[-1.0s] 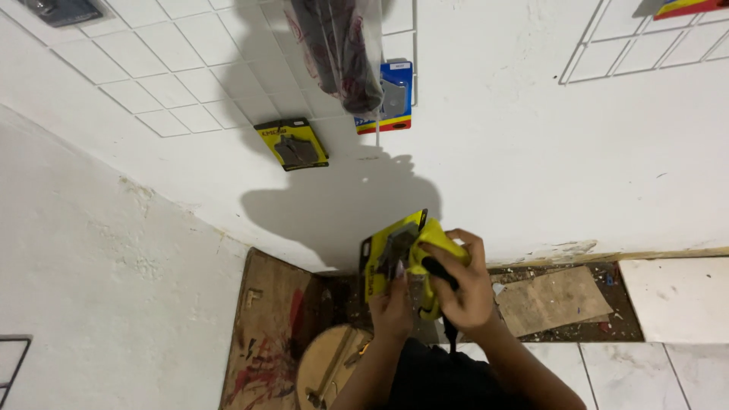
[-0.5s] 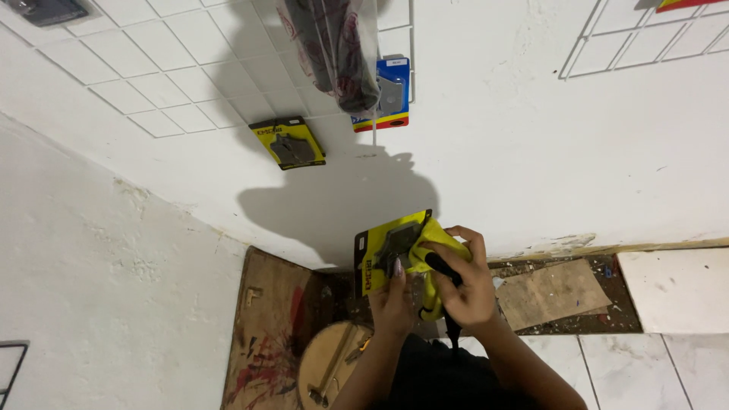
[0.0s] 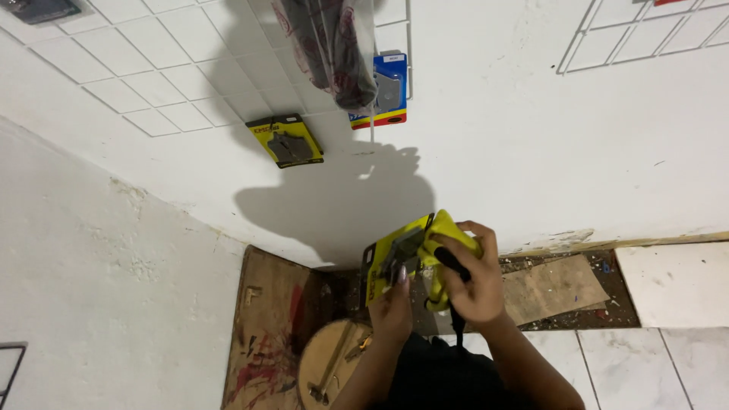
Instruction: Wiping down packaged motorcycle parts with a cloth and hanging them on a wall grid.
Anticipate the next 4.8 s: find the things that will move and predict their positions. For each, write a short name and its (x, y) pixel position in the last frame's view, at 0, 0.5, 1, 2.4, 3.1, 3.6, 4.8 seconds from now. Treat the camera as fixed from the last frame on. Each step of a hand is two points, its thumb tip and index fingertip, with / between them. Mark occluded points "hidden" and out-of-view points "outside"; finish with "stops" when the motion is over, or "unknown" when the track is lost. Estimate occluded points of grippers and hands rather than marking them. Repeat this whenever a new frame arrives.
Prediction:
yellow brake pad package: (396, 257) (389, 258) (395, 262) (389, 256) (376, 250) (382, 251) (392, 257)
yellow cloth with black trim: (448, 248) (430, 265) (444, 257) (445, 252) (431, 280) (436, 276) (455, 248)
left hand: (403, 277)/(405, 264) (400, 280)/(411, 277) (406, 281)/(412, 272) (393, 271)/(392, 265) (380, 272)/(374, 254) (380, 273)/(375, 257) (392, 276)/(389, 265)
right hand: (445, 266)/(434, 240) (431, 274)/(421, 253) (444, 275)/(433, 245) (443, 268)/(433, 249) (434, 292)/(420, 278) (434, 288)/(426, 275) (450, 259)/(445, 244)

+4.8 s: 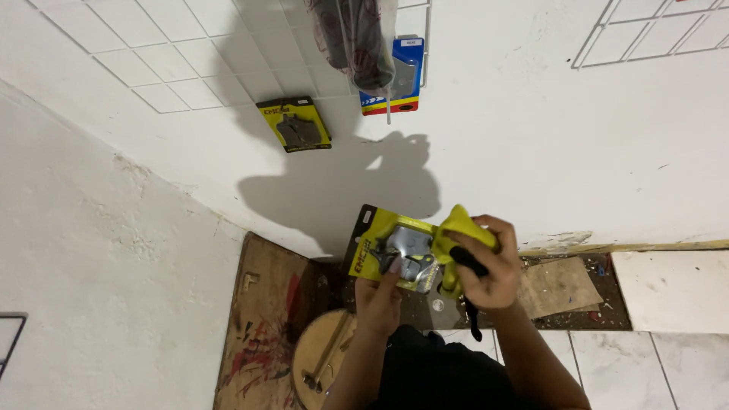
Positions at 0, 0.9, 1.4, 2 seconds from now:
yellow brake pad package: (395, 248) (373, 243) (381, 247) (383, 243)
yellow cloth with black trim: (460, 241) (423, 278) (443, 262) (435, 270)
right hand: (454, 252)/(451, 237) (414, 290)/(416, 271) (426, 273)/(434, 259) (423, 283)/(428, 264)

